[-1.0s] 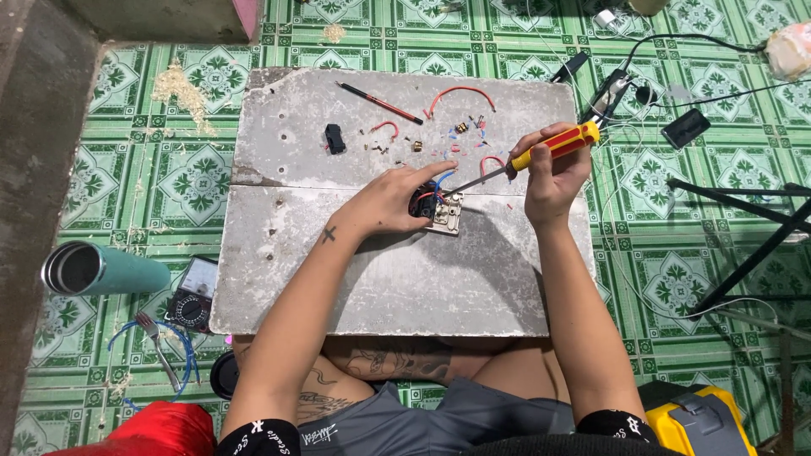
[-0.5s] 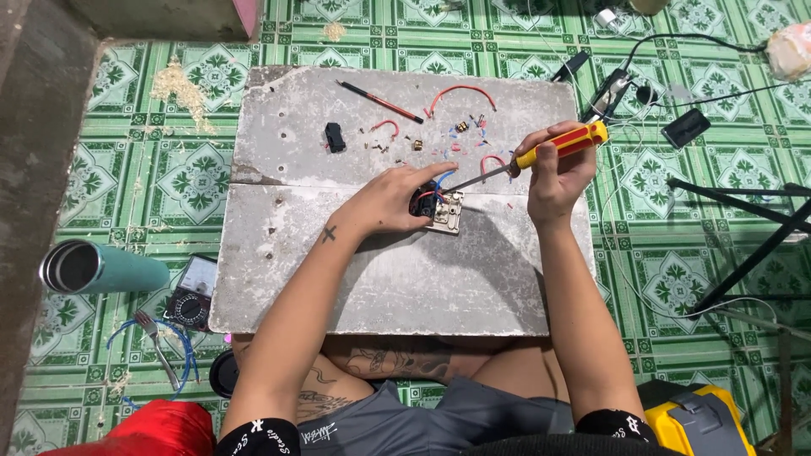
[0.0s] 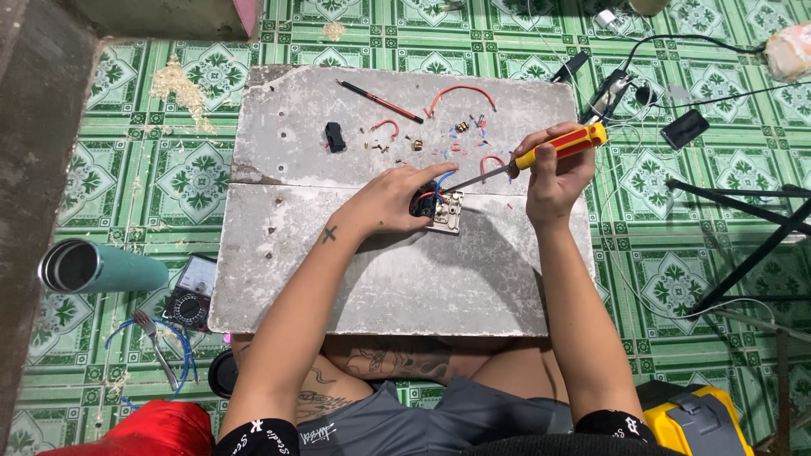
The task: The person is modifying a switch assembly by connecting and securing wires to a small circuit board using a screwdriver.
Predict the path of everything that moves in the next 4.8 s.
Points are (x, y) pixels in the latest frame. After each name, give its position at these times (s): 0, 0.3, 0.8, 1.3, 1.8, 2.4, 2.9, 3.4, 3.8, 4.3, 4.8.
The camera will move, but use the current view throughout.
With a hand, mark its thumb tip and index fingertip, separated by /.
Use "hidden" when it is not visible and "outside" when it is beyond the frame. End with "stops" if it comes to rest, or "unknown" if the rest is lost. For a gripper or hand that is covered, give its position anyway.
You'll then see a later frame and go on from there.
yellow and red screwdriver: (539, 155) (539, 154) (534, 156) (532, 157) (529, 161) (525, 161) (523, 161) (519, 161) (510, 160) (487, 143) (458, 131)
right hand: (549, 145)/(551, 131) (549, 144)/(551, 132) (548, 147)/(549, 132) (539, 153)/(545, 137) (536, 159)/(542, 141) (518, 161)/(581, 107) (520, 160)/(588, 111) (542, 161)/(572, 114) (539, 164)/(546, 126) (503, 130)/(495, 99) (462, 108)/(437, 77)

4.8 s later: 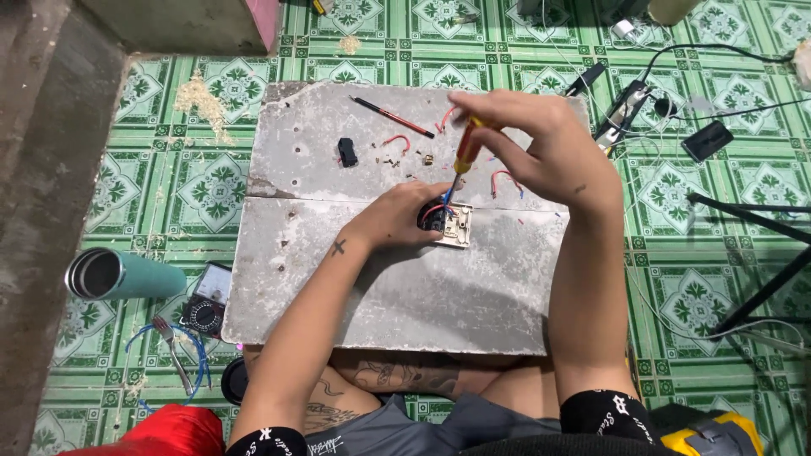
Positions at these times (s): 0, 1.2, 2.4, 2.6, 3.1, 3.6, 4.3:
yellow and red screwdriver: (465, 155) (480, 166) (466, 170) (465, 166) (471, 158) (470, 153) (480, 159)
right hand: (470, 132)/(444, 102) (479, 156)/(467, 120) (454, 168)/(440, 123) (454, 153)/(442, 113) (464, 150)/(454, 110) (465, 147)/(457, 86) (463, 158)/(461, 106)

